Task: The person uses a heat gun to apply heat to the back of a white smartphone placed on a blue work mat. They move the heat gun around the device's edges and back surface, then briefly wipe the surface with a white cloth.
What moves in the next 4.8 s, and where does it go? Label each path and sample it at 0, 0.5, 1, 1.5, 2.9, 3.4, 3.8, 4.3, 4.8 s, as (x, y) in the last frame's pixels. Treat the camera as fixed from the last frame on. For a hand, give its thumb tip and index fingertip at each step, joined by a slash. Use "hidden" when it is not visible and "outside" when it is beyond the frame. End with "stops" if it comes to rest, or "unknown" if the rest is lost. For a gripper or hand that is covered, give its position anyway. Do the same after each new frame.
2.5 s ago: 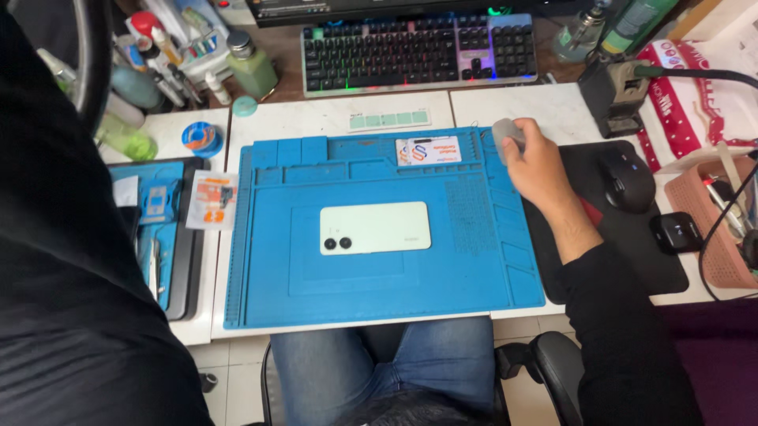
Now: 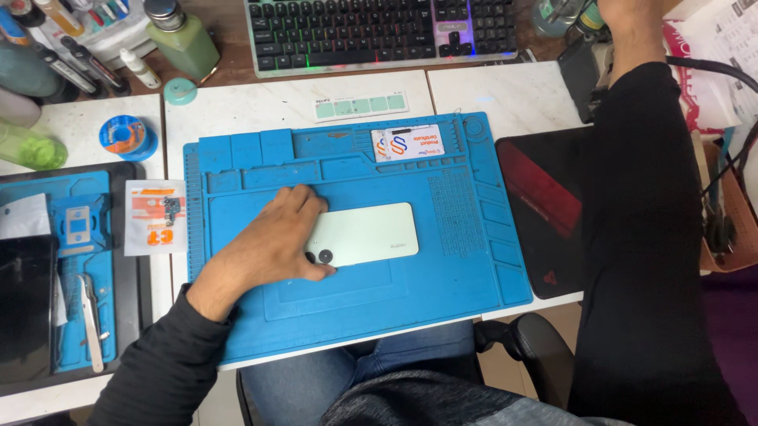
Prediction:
white smartphone: (361, 235) (366, 224) (371, 207) stops
thin gray metal pry card: hidden hidden hidden (411, 165) (400, 185) (397, 166) (419, 172) (415, 175) (409, 181)
left hand: (325, 276)/(322, 208) (333, 260)/(339, 195) (341, 243)/(343, 179) stops

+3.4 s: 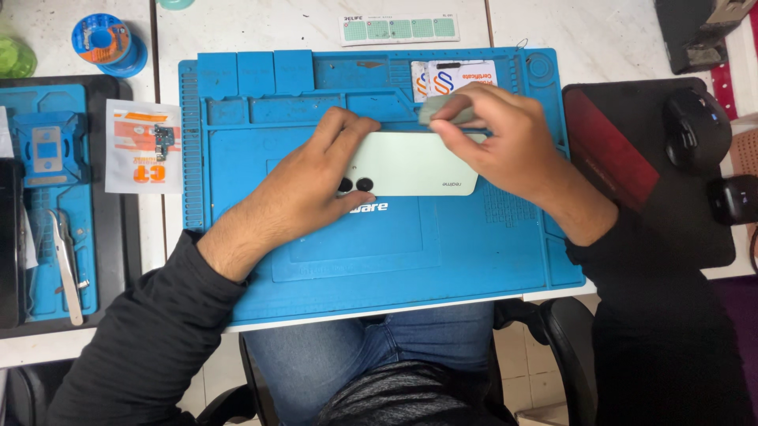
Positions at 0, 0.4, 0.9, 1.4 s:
thin gray metal pry card: (442, 110) (467, 120) (461, 123) (452, 130)
right hand: (438, 127)/(447, 115) (466, 129)/(472, 116) (460, 133)/(464, 123) (453, 136)/(456, 124)

